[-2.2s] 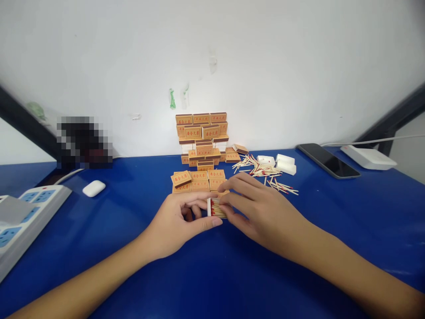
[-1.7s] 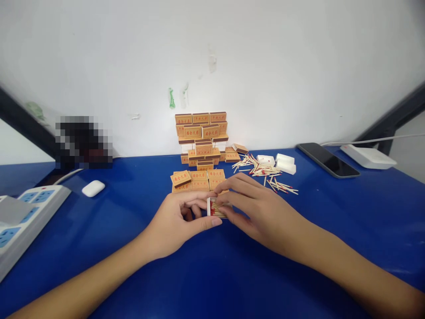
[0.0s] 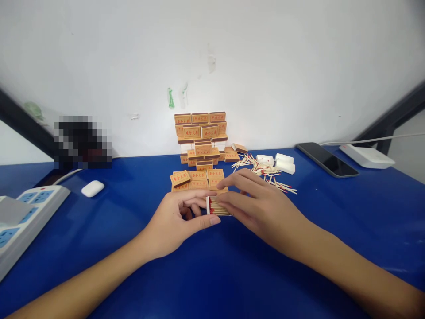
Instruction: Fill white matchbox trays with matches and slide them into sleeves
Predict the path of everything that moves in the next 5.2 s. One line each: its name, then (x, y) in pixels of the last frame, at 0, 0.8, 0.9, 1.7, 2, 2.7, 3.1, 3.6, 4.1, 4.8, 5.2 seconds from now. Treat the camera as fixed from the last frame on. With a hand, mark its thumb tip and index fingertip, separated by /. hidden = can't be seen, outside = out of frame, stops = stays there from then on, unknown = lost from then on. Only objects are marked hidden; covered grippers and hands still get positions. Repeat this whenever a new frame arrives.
white matchbox tray with matches: (218, 206) (219, 206) (220, 206) (220, 208) (220, 208) (219, 208) (219, 209) (221, 210) (219, 203) (214, 197) (215, 198)
left hand: (221, 218)/(220, 196) (221, 222)/(222, 197) (221, 221)/(222, 197) (223, 222)/(224, 198) (222, 224)/(224, 196) (222, 222)/(224, 197) (223, 224)/(224, 197) (225, 225)/(224, 201) (221, 216)/(218, 193) (214, 200)/(217, 195) (217, 212)/(215, 189)
right hand: (227, 200)/(220, 206) (226, 211)/(219, 208) (226, 211)/(219, 208) (228, 205)/(223, 206) (226, 209)/(221, 208) (226, 208)/(218, 208) (228, 208)/(224, 211) (230, 209)/(227, 214) (232, 199)/(224, 201) (225, 204)/(219, 194) (230, 203)/(220, 192)

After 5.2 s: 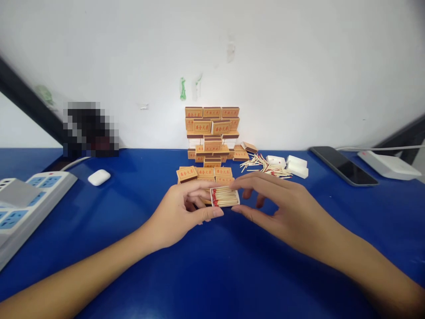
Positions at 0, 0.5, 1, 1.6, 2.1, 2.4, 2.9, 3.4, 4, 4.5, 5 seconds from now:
left hand: (227, 212)/(225, 187) (222, 212)/(223, 190) (220, 204)/(217, 183) (226, 212)/(226, 192) (228, 214)/(229, 194) (226, 214)/(226, 195) (227, 214)/(226, 194) (226, 216)/(226, 194) (227, 217)/(227, 195) (227, 215)/(227, 196) (229, 216)/(230, 195)
right hand: (241, 203)/(231, 191) (292, 163)/(298, 164) (284, 189)/(287, 192) (275, 181)/(288, 190) (276, 187)/(284, 192) (271, 185)/(281, 191) (277, 189)/(287, 196) (273, 189)/(283, 194) (264, 193)/(263, 194) (256, 187)/(251, 188) (240, 185)/(240, 187)

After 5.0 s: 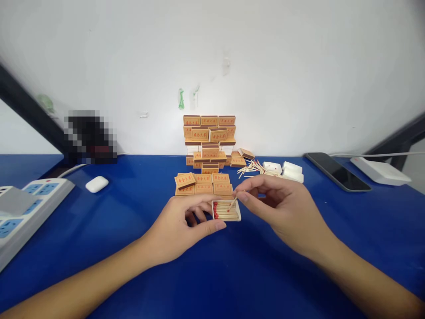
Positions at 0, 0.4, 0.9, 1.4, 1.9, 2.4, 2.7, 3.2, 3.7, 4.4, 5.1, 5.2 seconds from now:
red-tipped match: (232, 204) (226, 201) (225, 196) (223, 202) (222, 205) (222, 207) hidden hidden hidden hidden hidden hidden
red-tipped match: hidden hidden hidden hidden hidden hidden hidden (269, 190) (265, 191) (227, 210) stops
left hand: (227, 224)/(228, 202) (226, 219)/(225, 196) (225, 218)/(223, 194) (225, 220)/(224, 197) (225, 219)/(222, 200) (226, 221)/(224, 199) (225, 219)/(223, 198) (222, 214)/(219, 194) (223, 216)/(220, 195) (229, 227)/(229, 203) stops
right hand: (237, 193)/(236, 194) (232, 196)/(234, 197) (236, 193)/(239, 195) (229, 198)/(227, 198) (237, 206)/(233, 209) (237, 206)/(233, 210) (240, 200)/(233, 202) (283, 183)/(293, 190) (274, 196)/(278, 202) (240, 206)/(239, 213) (238, 215)/(230, 218) (236, 215)/(227, 218)

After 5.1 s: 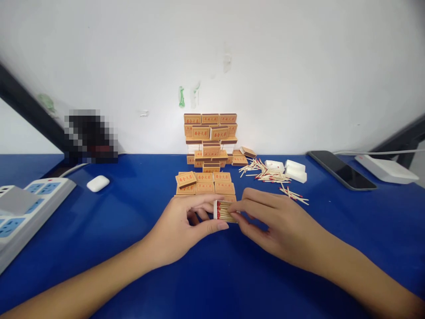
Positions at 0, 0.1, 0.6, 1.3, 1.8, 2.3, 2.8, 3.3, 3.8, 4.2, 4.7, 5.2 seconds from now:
white matchbox tray with matches: (226, 211) (225, 212) (222, 202) (225, 205) (225, 209) (225, 211) (225, 212) (226, 213) (227, 218) (225, 209) (226, 208) (227, 216)
small bunch of red-tipped matches: hidden hidden (286, 193) (286, 193) (286, 193) (286, 193) (286, 194) (248, 193) (234, 218) (242, 214) (242, 207) (230, 212)
left hand: (230, 224)/(230, 203) (230, 225)/(229, 203) (223, 212)/(220, 191) (226, 219)/(222, 196) (227, 221)/(226, 201) (227, 223)/(226, 203) (228, 224)/(226, 204) (229, 224)/(228, 205) (233, 231)/(233, 206) (229, 222)/(227, 202) (227, 220)/(226, 201) (229, 227)/(231, 205)
right hand: (239, 214)/(231, 217) (237, 214)/(228, 217) (302, 178)/(310, 185) (293, 192)/(298, 197) (286, 189)/(297, 197) (283, 186)/(293, 194) (282, 189)/(292, 196) (249, 198)/(259, 203) (243, 223)/(248, 227) (250, 218)/(257, 222) (252, 208)/(255, 214) (247, 208)/(243, 218)

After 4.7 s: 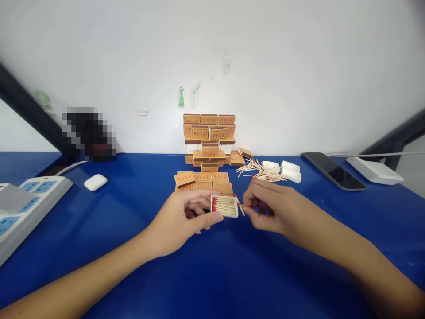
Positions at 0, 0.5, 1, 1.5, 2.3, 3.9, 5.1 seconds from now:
small bunch of red-tipped matches: (240, 206) (228, 210) (225, 209) (225, 209) (224, 207) hidden hidden
left hand: (226, 217)/(225, 200) (227, 224)/(229, 204) (227, 223)/(231, 204) (227, 222)/(231, 207) (227, 222)/(227, 200) stops
right hand: (250, 207)/(252, 212) (245, 206)/(241, 216) (240, 208)/(239, 216) (238, 213)/(234, 216) (236, 212)/(228, 211) (290, 185)/(300, 191) (289, 186)/(291, 190)

